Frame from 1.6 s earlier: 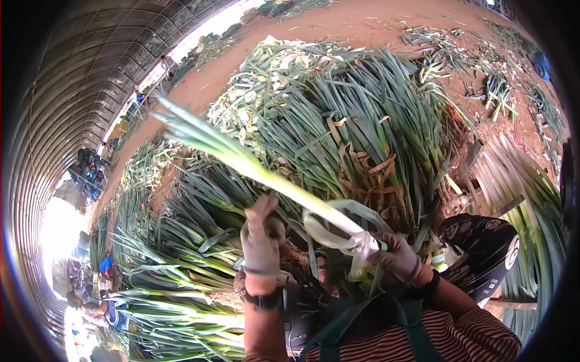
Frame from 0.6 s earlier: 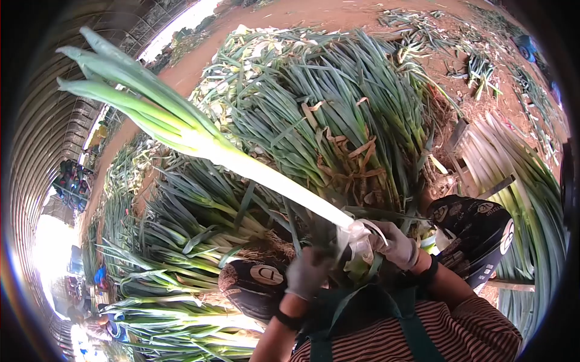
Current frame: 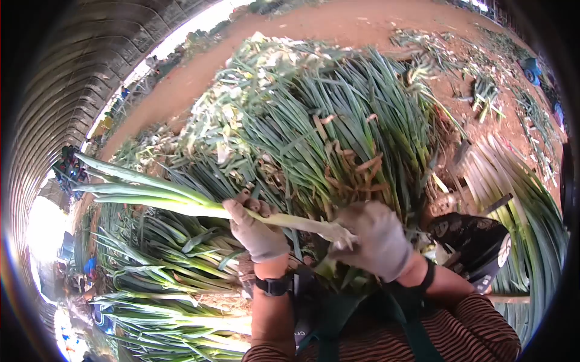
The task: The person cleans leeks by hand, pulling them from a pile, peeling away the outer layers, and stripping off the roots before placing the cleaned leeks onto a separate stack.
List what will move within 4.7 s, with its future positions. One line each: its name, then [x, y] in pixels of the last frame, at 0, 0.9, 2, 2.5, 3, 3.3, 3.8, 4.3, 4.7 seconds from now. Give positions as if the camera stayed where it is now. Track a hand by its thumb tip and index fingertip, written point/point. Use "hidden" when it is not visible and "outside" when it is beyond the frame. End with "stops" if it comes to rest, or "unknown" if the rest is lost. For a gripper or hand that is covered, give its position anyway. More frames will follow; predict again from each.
leek with long white stalk: [231, 212] [200, 201] [210, 228] [170, 256] hidden hidden hidden hidden hidden
thick leek with dry outer leaves: hidden hidden hidden hidden hidden hidden [378, 176] [329, 167] [304, 174]
left hand: [231, 200]/[245, 196] [181, 192]/[199, 187] [172, 225]/[184, 215] [134, 246]/[149, 238] [158, 268]/[160, 266] [256, 177]/[261, 172] [276, 172]/[282, 173] [321, 176]/[317, 170] [314, 191]/[308, 177]
right hand: [343, 245]/[347, 217] [364, 223]/[348, 203] [413, 291]/[417, 278] [365, 254]/[362, 241] [360, 226]/[365, 221] [341, 286]/[341, 285] [378, 203]/[380, 201] [342, 212]/[356, 205] [327, 179]/[325, 192]

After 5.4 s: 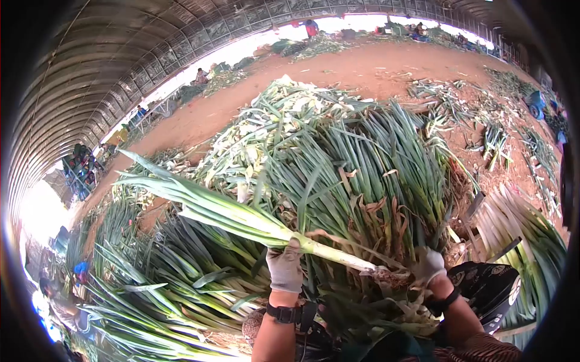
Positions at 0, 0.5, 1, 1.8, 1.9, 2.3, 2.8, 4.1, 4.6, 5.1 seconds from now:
thick leek with dry outer leaves: [283, 238] [314, 236] [318, 229] [323, 213] [322, 201] [289, 234] [294, 242] [298, 203] [274, 247] [294, 261]
left hand: [294, 238]/[289, 232] [319, 241]/[317, 238] [329, 245]/[326, 243] [375, 330]/[367, 325] [344, 329]/[340, 326] [294, 246]/[301, 243] [287, 252]/[289, 244] [330, 341]/[339, 348] [240, 220]/[252, 219] [267, 236]/[284, 233]
right hand: [403, 266]/[409, 254] [368, 298]/[375, 290] [380, 294]/[387, 288] [377, 271]/[381, 263] [381, 269]/[385, 260] [372, 304]/[368, 292] [375, 299]/[381, 286] [388, 269]/[397, 254] [387, 300]/[376, 279] [342, 276]/[331, 300]

